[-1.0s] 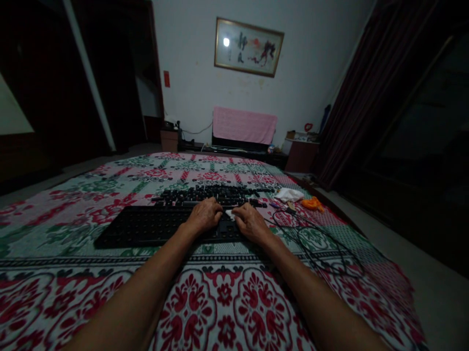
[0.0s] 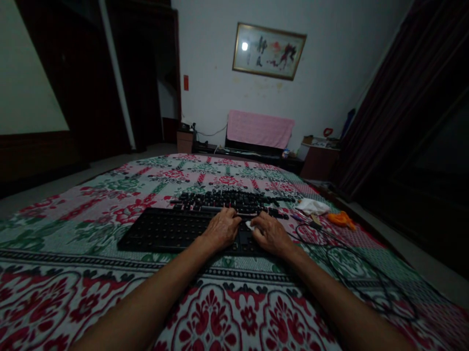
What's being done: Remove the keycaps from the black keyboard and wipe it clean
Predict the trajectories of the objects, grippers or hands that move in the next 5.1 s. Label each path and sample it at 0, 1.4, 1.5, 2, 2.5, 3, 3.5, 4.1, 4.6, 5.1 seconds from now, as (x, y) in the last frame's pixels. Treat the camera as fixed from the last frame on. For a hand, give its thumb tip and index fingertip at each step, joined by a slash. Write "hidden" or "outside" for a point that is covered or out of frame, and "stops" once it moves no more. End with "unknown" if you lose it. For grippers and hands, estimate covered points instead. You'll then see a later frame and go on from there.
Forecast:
small white wipe: (251, 226) (247, 229) (246, 230) (249, 231) (253, 231) (256, 230) (255, 235) (257, 239) (253, 239) (254, 243)
right hand: (258, 230)/(251, 227) (258, 234)/(250, 231) (256, 236)/(249, 232) (259, 235)/(251, 231) (262, 233)/(254, 229) (263, 232)/(257, 230) (260, 239)/(253, 234) (262, 243)/(255, 241) (261, 245)/(254, 243) (262, 246)/(255, 246)

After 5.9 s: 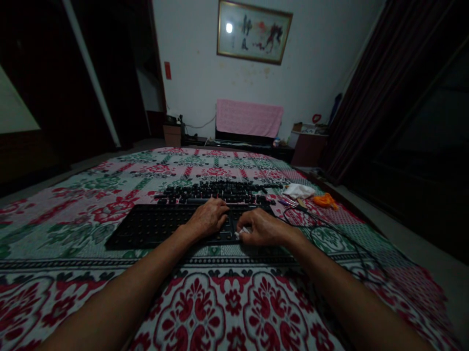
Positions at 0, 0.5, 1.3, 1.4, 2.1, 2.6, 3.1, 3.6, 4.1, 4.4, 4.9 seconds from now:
small white wipe: (241, 232) (251, 232) (254, 223) (250, 226) (244, 226) (240, 226) (242, 230) (240, 237) (246, 235) (253, 226) (249, 235)
right hand: (245, 235)/(238, 234) (256, 235)/(252, 237) (259, 224)/(256, 225) (255, 225)/(251, 226) (252, 234)/(247, 234) (248, 225)/(242, 223) (248, 232)/(242, 230) (249, 236)/(242, 237) (254, 235)/(249, 237) (258, 228)/(255, 229) (255, 237)/(250, 238)

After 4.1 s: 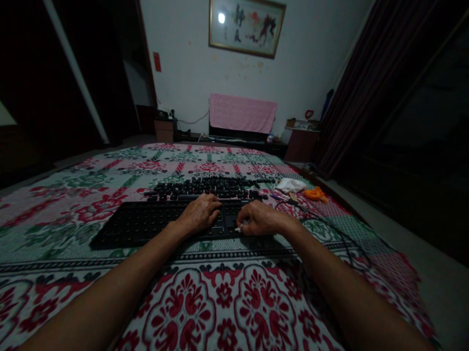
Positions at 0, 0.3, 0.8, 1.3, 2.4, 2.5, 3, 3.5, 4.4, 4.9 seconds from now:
black keyboard: (181, 222) (181, 222) (181, 222) (181, 223) (182, 223) (182, 223) (184, 222) (193, 221) (195, 220) (200, 223)
small white wipe: (238, 229) (245, 220) (241, 229) (246, 224) (231, 213) (231, 214) (238, 213) (241, 214) (244, 214) (248, 215)
left hand: (218, 211)/(221, 208) (218, 211)/(221, 209) (218, 211)/(222, 208) (219, 211)/(221, 208) (219, 211)/(222, 208) (219, 211)/(222, 208) (217, 211)/(221, 208) (186, 201)/(188, 202) (137, 203)/(135, 207) unknown
right hand: (246, 229)/(241, 231) (250, 222)/(247, 223) (246, 231)/(242, 233) (251, 225)/(248, 226) (237, 214)/(234, 215) (236, 213)/(235, 216) (242, 214)/(239, 211) (246, 216)/(239, 212) (246, 222)/(238, 211) (255, 220)/(246, 214)

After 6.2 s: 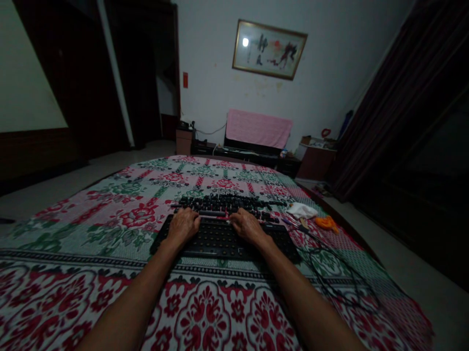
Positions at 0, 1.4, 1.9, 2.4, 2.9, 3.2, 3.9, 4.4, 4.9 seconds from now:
small white wipe: (230, 221) (233, 222) (236, 220) (248, 217) (251, 219) (248, 223) (250, 220) (244, 221) (231, 221)
right hand: (233, 220)/(230, 220) (236, 221)/(234, 221) (241, 220)/(239, 220) (249, 217)/(246, 217) (253, 220)/(249, 219) (249, 223)/(246, 222) (251, 221)/(248, 222) (246, 220)/(243, 221) (234, 222)/(230, 221)

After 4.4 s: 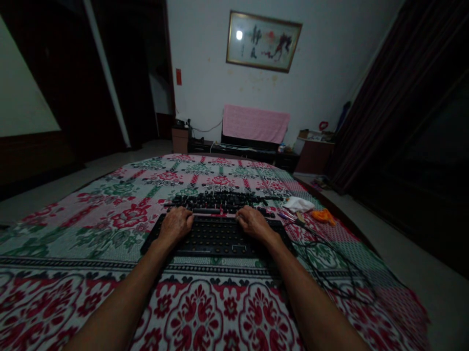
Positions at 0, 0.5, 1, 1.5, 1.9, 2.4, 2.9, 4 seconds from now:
small white wipe: (238, 217) (225, 218) (238, 220) (238, 220) (240, 220) (227, 223) (228, 221) (230, 225)
right hand: (240, 217)/(238, 217) (228, 220)/(224, 218) (241, 220)/(238, 219) (242, 220)/(238, 219) (245, 220)/(241, 219) (232, 225)/(228, 223) (233, 223)/(228, 221) (234, 227)/(229, 224)

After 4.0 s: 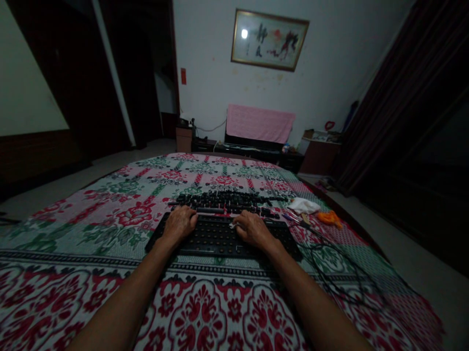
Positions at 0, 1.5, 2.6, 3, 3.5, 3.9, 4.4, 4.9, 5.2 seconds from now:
small white wipe: (234, 225) (241, 228) (244, 219) (244, 219) (245, 219) (230, 225) (238, 224) stops
right hand: (238, 227)/(233, 224) (243, 229)/(240, 228) (251, 219)/(242, 218) (248, 220)/(244, 219) (251, 221)/(242, 216) (238, 227)/(229, 222) (246, 226)/(237, 221) stops

